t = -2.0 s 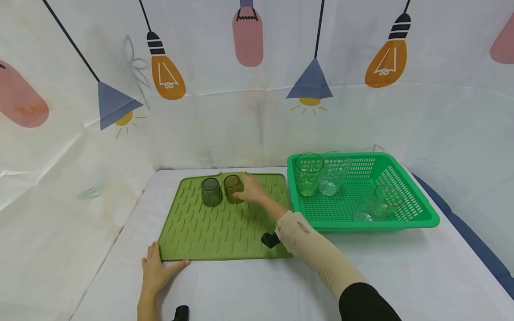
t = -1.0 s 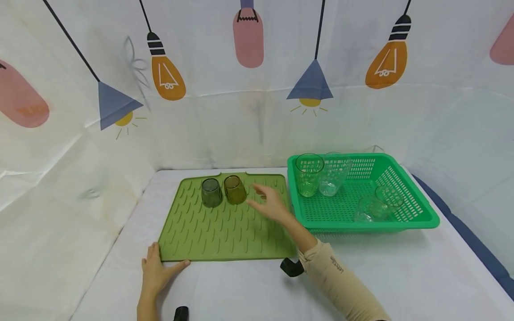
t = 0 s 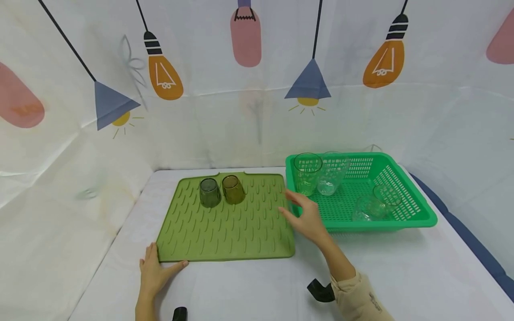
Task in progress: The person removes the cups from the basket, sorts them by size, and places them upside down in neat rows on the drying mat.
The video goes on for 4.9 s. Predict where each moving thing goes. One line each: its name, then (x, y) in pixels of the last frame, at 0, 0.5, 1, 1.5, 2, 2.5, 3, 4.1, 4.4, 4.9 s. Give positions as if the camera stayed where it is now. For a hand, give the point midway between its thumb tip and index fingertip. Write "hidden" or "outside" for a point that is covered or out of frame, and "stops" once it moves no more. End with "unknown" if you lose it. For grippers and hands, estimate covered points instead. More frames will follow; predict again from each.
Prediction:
right hand: (284, 202) (307, 207) (329, 209) (350, 208) (364, 203) (361, 203) (362, 203) (360, 211) (363, 211) (358, 211)

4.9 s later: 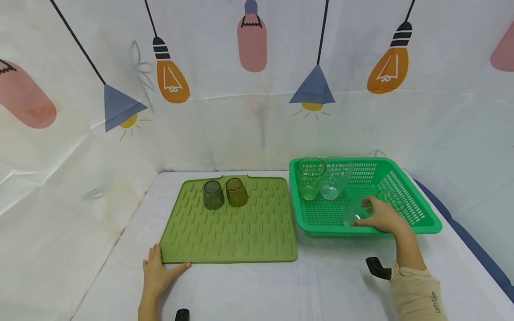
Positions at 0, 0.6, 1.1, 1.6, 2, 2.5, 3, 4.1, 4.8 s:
small clear glass: (356, 212) (358, 203) (356, 197) (350, 204) (344, 210) (335, 210) (325, 213) (300, 221) (295, 223)
right hand: (361, 215) (363, 201) (365, 193) (359, 198) (351, 204) (341, 209) (329, 213) (302, 217) (302, 210)

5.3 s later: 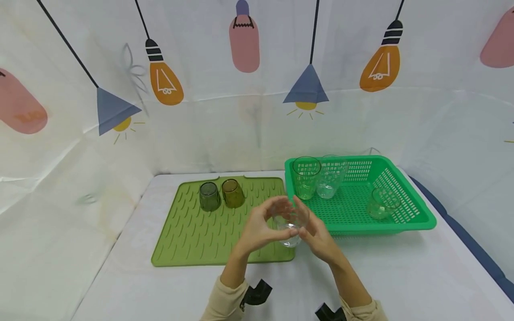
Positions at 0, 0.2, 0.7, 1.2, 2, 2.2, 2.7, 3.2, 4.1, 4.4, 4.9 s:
small clear glass: (289, 224) (291, 221) (291, 219) (296, 217) (302, 204) (297, 197) (277, 183) (268, 168) (253, 184) (254, 192) (255, 192)
left hand: (293, 216) (292, 214) (290, 212) (287, 214) (266, 232) (245, 242) (192, 253) (167, 262) stops
right hand: (297, 213) (293, 219) (290, 230) (305, 221) (311, 201) (307, 192) (288, 176) (272, 164) (250, 182) stops

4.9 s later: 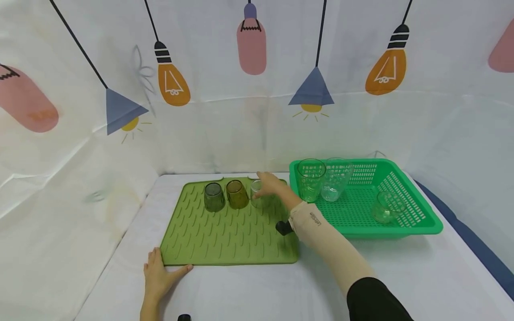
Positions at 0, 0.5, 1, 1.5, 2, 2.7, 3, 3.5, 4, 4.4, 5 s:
right hand: (255, 185) (261, 183) (281, 192) (310, 206) (350, 216) (401, 218) (412, 212) (405, 209) (399, 211) (393, 212) (394, 209)

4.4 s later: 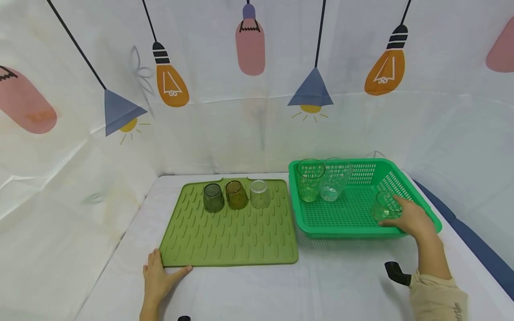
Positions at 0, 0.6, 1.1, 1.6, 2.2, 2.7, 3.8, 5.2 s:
medium pale green glass: (388, 207) (384, 207) (383, 207) (380, 209) (382, 206) (392, 196) (358, 201) (298, 212)
right hand: (393, 212) (394, 208) (392, 203) (386, 208) (387, 204) (401, 191) (367, 196) (302, 209)

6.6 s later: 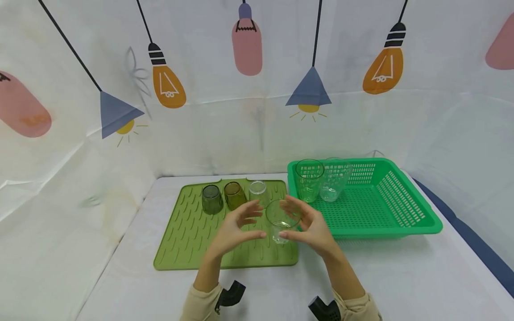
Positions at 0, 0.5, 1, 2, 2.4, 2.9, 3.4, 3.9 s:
medium pale green glass: (282, 220) (282, 219) (281, 221) (286, 208) (288, 208) (288, 209) (288, 202) (284, 190)
left hand: (263, 219) (282, 217) (285, 220) (282, 207) (279, 210) (273, 215) (238, 235) (185, 253)
right hand: (284, 217) (287, 215) (288, 216) (308, 206) (303, 207) (299, 208) (301, 200) (295, 185)

